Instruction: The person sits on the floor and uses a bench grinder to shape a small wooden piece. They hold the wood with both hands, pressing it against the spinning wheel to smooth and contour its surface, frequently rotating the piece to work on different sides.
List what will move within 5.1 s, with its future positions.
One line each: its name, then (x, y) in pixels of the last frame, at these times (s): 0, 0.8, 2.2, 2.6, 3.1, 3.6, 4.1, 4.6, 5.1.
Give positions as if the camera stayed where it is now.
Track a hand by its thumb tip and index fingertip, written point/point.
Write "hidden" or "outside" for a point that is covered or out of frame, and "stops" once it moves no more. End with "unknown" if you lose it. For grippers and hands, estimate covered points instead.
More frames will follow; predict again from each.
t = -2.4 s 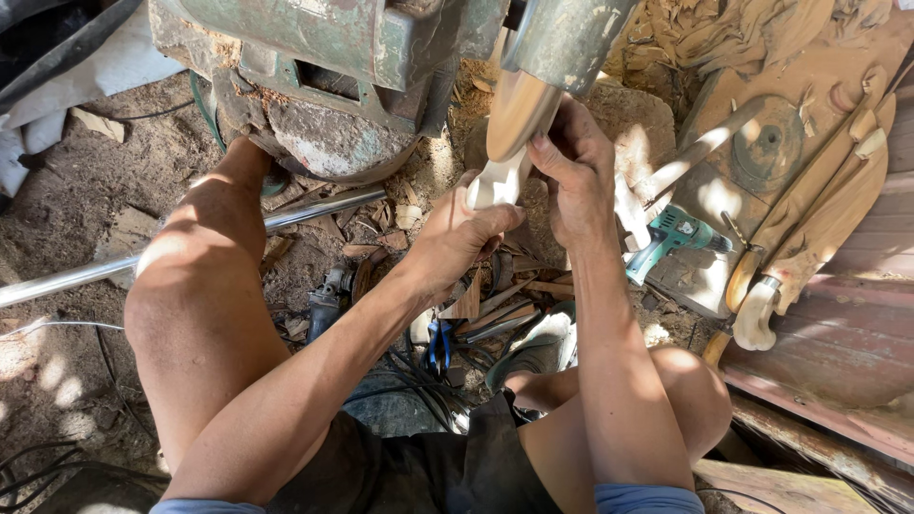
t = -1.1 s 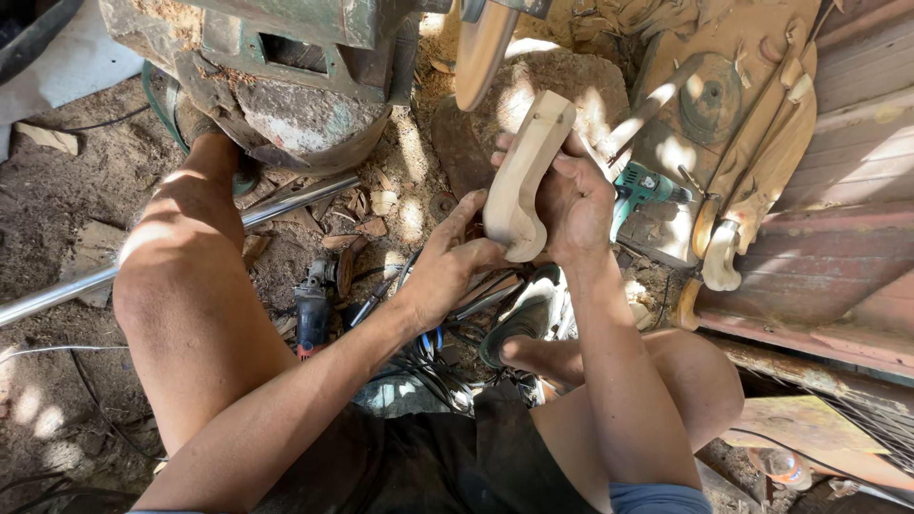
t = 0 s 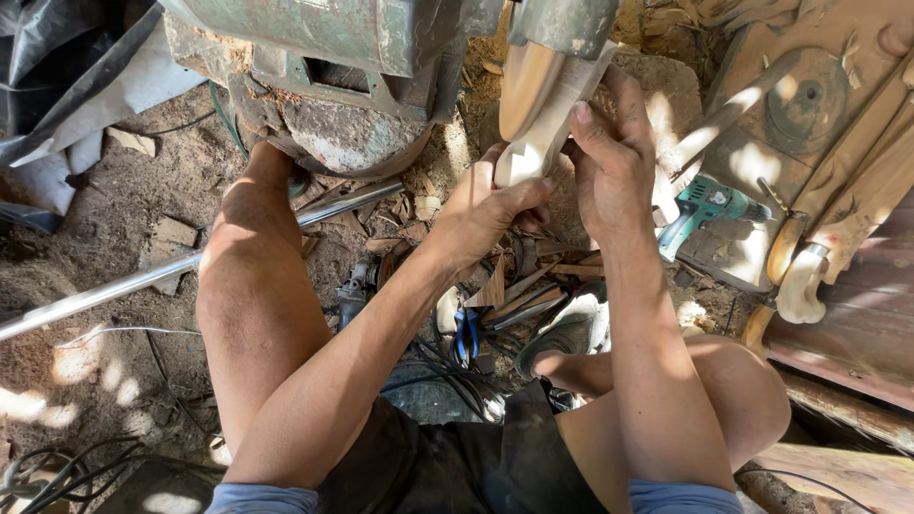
curved pale wooden handle: (550, 131) (541, 130) (563, 158) (555, 145) (551, 145) (543, 147) (541, 151) (537, 155) (532, 158)
left hand: (551, 184)/(544, 167) (537, 177)/(534, 163) (518, 205)/(526, 182) (525, 193)/(506, 165) (546, 190)/(526, 154) (537, 174)/(529, 140) (535, 172)/(530, 143) (531, 170)/(529, 151) (526, 175)/(523, 156)
right hand: (576, 112)/(592, 59) (570, 107)/(563, 83) (600, 124)/(584, 106) (600, 107)/(575, 85) (603, 65)/(552, 70) (598, 61)/(557, 60) (596, 62)/(558, 63) (566, 71)/(549, 77) (586, 72)/(554, 77)

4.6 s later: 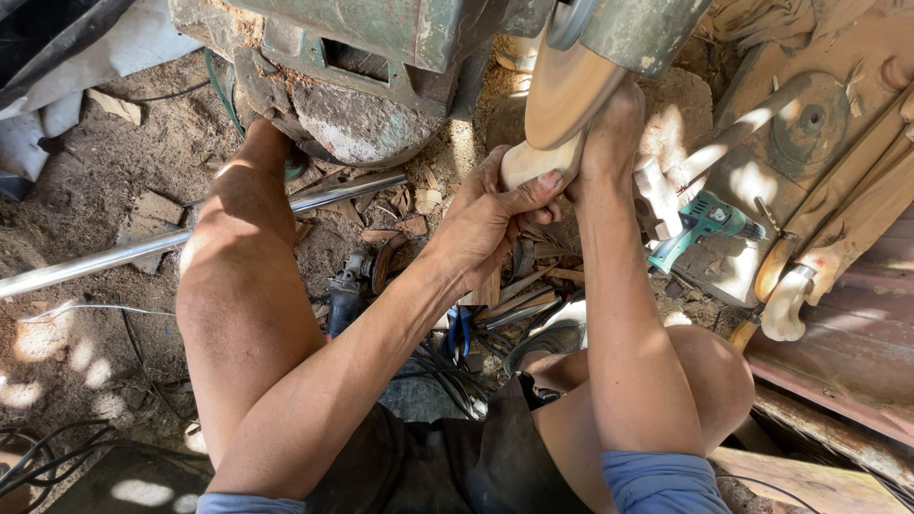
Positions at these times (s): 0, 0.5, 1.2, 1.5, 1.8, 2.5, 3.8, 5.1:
curved pale wooden handle: (554, 158) (548, 161) (533, 164) (530, 167) (528, 175) (571, 165) (527, 171) (565, 160)
left hand: (552, 177)/(547, 153) (546, 182)/(541, 159) (524, 199)/(520, 170) (516, 209)/(513, 178) (506, 223)/(502, 184) (552, 230)/(529, 193) (520, 195)/(502, 172) (568, 220)/(529, 153)
right hand: (593, 71)/(572, 74) (613, 73)/(577, 74) (592, 94)/(556, 90) (602, 97)/(550, 87) (594, 115)/(540, 115) (640, 134)/(608, 103) (600, 106)/(559, 93) (633, 86)/(600, 57)

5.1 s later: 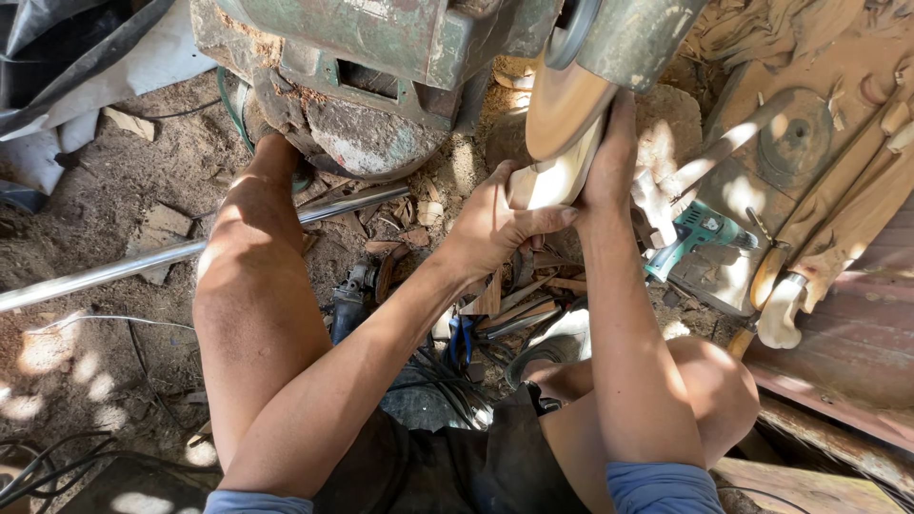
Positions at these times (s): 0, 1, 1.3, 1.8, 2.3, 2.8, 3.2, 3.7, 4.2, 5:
curved pale wooden handle: (566, 168) (572, 163) (562, 152) (568, 154) (564, 163) (556, 164) (575, 153) (571, 157) (588, 190) (550, 207)
left hand: (571, 224)/(530, 163) (596, 202)/(588, 204) (585, 176)/(578, 184) (591, 154)/(590, 159) (582, 180)/(578, 182) (577, 209)/(568, 213) (591, 173)/(582, 183) (597, 180)/(584, 185) (582, 275)/(550, 231) (569, 288)/(549, 228)
right hand: (628, 99)/(596, 73) (608, 97)/(578, 100) (598, 86)/(567, 101) (617, 64)/(585, 76) (597, 83)/(569, 94) (604, 90)/(560, 107) (630, 62)/(582, 75) (618, 74)/(575, 86) (632, 155)/(612, 122) (577, 191)/(575, 142)

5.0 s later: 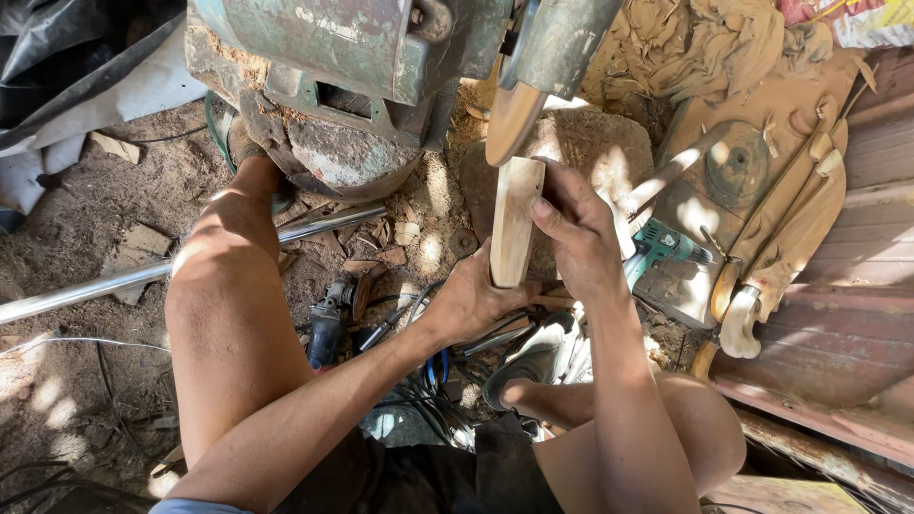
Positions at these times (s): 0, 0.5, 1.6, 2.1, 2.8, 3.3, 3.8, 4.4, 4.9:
curved pale wooden handle: (514, 221) (513, 198) (514, 195) (519, 193) (514, 200) (514, 196) (517, 191) stops
left hand: (535, 298)/(516, 243) (526, 270)/(513, 252) (530, 262)/(516, 232) (539, 247)/(525, 224) (534, 272)/(507, 212) (529, 267)/(513, 223) (532, 254)/(515, 205) (543, 232)/(529, 198) (537, 239)/(513, 193)
right hand: (535, 205)/(534, 162) (534, 174)/(535, 151) (536, 161)/(538, 144) (549, 146)/(548, 133) (534, 169)/(536, 155) (537, 169)/(538, 145) (546, 150)/(543, 133) (559, 130)/(556, 108) (547, 138)/(543, 129)

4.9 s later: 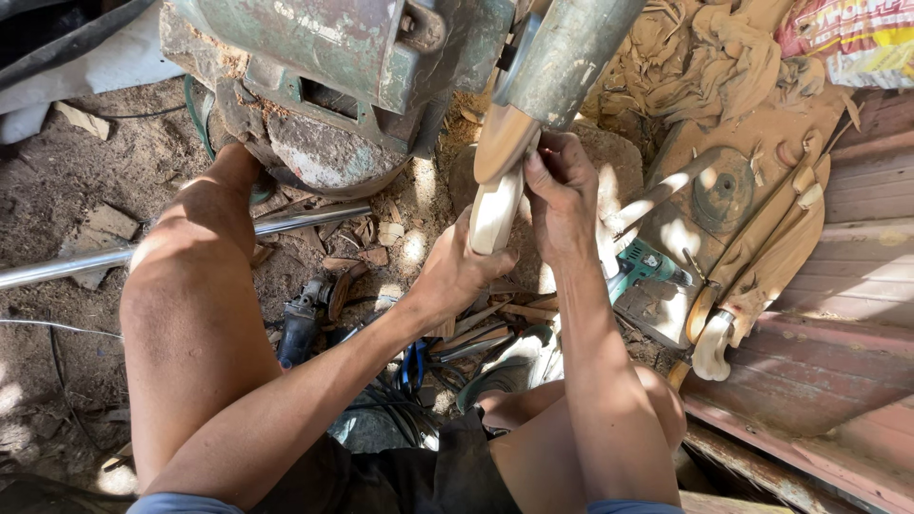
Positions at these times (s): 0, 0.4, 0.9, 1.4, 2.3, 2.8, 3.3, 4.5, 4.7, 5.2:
curved pale wooden handle: (498, 201) (492, 203) (497, 202) (523, 194) (501, 206) (505, 193) (510, 198) (517, 203) stops
left hand: (513, 260)/(493, 209) (502, 275)/(486, 223) (512, 259)/(489, 202) (506, 270)/(491, 246) (515, 263)/(509, 222) (520, 235)/(518, 204) (528, 257)/(508, 196) (529, 248)/(525, 228) (528, 241)/(525, 222) (532, 238)/(528, 220)
right hand: (531, 157)/(528, 147) (523, 166)/(524, 149) (534, 151)/(530, 136) (563, 164)/(546, 143) (547, 132)/(525, 128) (543, 130)/(522, 136) (560, 131)/(542, 119) (554, 131)/(530, 153) (551, 126)/(522, 152) (559, 128)/(543, 126)

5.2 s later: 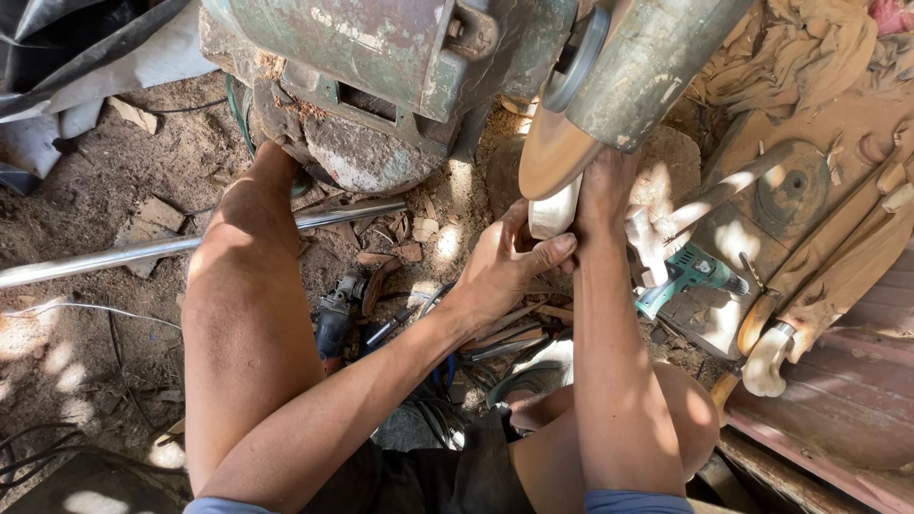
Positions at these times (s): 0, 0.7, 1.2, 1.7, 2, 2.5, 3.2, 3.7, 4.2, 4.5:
curved pale wooden handle: (556, 206) (557, 202) (566, 206) (574, 219) (558, 213) (561, 211) (566, 246) (551, 217) stops
left hand: (573, 241)/(568, 220) (572, 240)/(566, 223) (579, 233)/(570, 221) (588, 276)/(575, 227) (576, 263)/(567, 229) (576, 239)/(570, 226) (526, 265)/(529, 229) (547, 235)/(532, 201) (557, 254)/(549, 222) (572, 268)/(567, 250)
right hand: (604, 121)/(586, 117) (603, 117)/(567, 139) (617, 129)/(588, 135) (611, 149)/(583, 149) (596, 143)/(564, 159) (601, 145)/(567, 158) (616, 224)/(577, 229) (607, 224)/(589, 191) (600, 207)/(588, 182) (603, 202)/(584, 197)

